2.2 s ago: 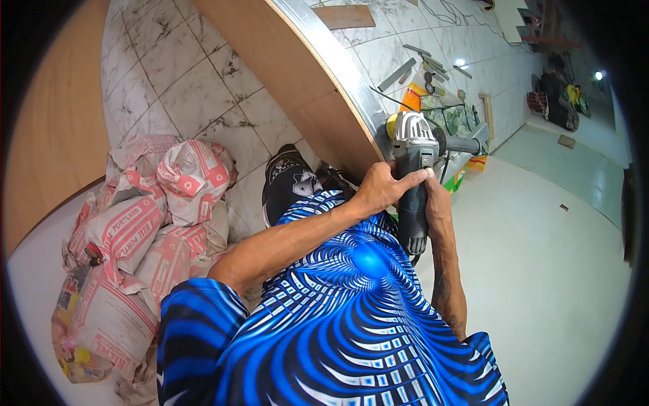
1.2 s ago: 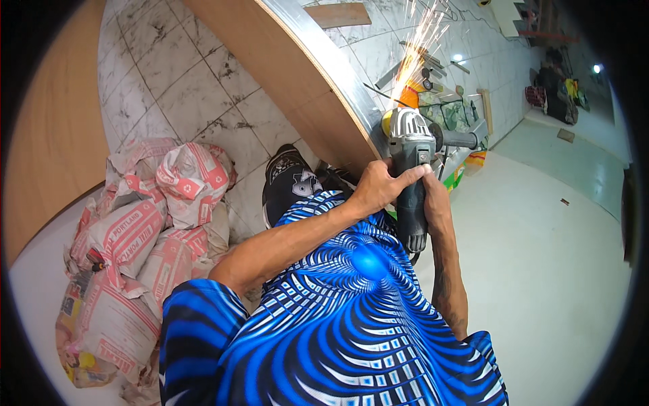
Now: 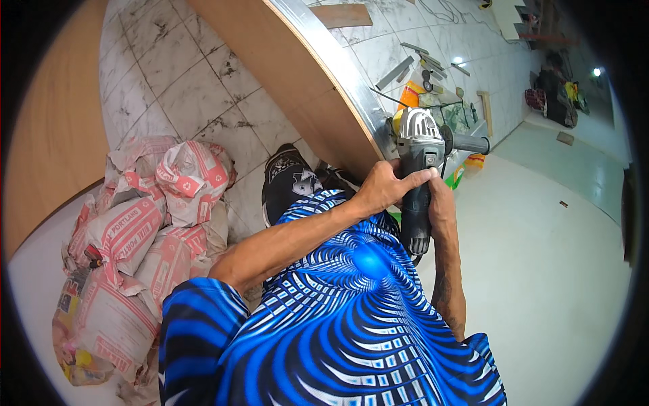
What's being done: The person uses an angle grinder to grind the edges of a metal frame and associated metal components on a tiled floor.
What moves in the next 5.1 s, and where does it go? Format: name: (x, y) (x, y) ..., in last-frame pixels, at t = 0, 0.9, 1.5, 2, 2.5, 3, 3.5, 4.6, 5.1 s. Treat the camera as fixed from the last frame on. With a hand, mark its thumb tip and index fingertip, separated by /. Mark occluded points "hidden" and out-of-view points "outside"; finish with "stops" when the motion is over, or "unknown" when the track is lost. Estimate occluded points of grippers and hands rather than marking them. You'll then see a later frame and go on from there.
left hand: (429, 175)/(418, 178) (426, 170)/(417, 176) (431, 172)/(421, 177) (428, 169)/(418, 173) (427, 169)/(418, 172) (428, 171)/(418, 174) (426, 173)/(418, 175) (433, 183)/(417, 191) (433, 184)/(419, 194)

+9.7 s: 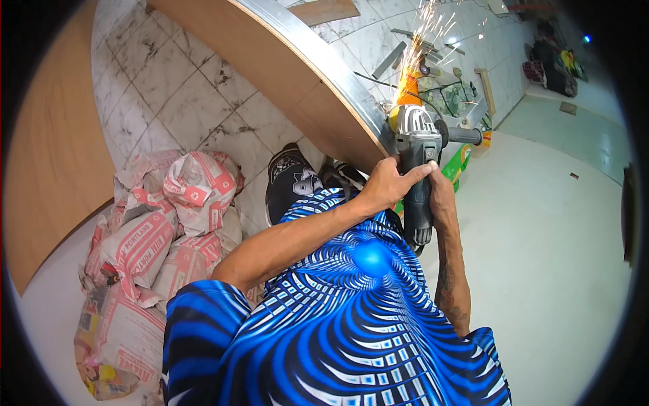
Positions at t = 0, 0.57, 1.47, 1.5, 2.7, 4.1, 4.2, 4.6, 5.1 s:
left hand: (428, 169)/(414, 179) (430, 171)/(415, 180) (428, 170)/(416, 179) (429, 171)/(417, 180) (432, 175)/(418, 182) (431, 169)/(420, 179) (431, 170)/(420, 179) (429, 166)/(420, 173) (428, 164)/(419, 165)

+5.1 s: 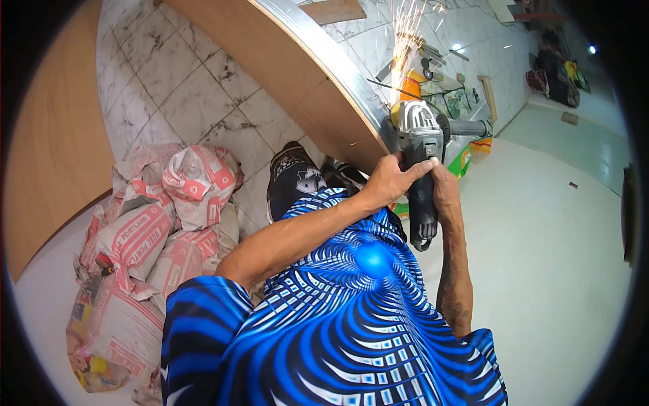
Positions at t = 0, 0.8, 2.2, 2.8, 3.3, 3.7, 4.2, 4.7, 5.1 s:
black and silver angle grinder: (422, 156) (422, 159) (425, 160) (425, 165) (425, 161) (426, 156) (429, 150) (430, 144) (420, 135)
left hand: (431, 165)/(422, 167) (434, 166)/(423, 173) (436, 169)/(428, 176) (437, 170)/(426, 174) (437, 168)/(426, 175) (437, 166)/(428, 172) (438, 155)/(437, 157) (436, 151)/(436, 147) (427, 142)/(428, 134)
right hand: (433, 159)/(421, 172) (434, 160)/(422, 172) (435, 164)/(426, 177) (437, 164)/(424, 178) (436, 161)/(425, 175) (437, 160)/(427, 174) (437, 151)/(434, 157) (437, 142)/(439, 147) (428, 131)/(429, 131)

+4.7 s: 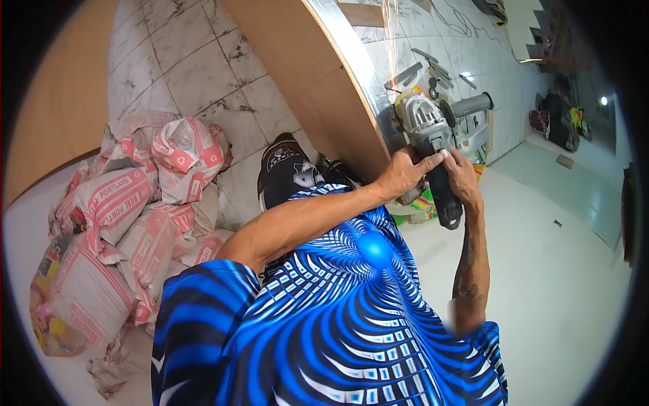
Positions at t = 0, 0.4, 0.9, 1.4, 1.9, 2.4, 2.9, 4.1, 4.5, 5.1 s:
black and silver angle grinder: (434, 150) (426, 140) (425, 136) (424, 133) (422, 128) (422, 132) (425, 155) (432, 160) (432, 154) (432, 153)
left hand: (442, 155)/(440, 154) (433, 145)/(433, 140) (433, 142)/(431, 136) (432, 139)/(431, 133) (429, 135)/(428, 135) (429, 137)/(430, 135) (436, 157)/(431, 164) (440, 165)/(436, 166) (437, 159)/(437, 157) (437, 160)/(439, 151)
right hand: (441, 149)/(440, 156) (434, 137)/(433, 139) (433, 133)/(431, 133) (430, 128)/(429, 129) (429, 122)/(428, 128) (428, 127)/(427, 132) (434, 148)/(430, 158) (437, 160)/(436, 164) (436, 155)/(436, 155) (438, 156)/(440, 154)

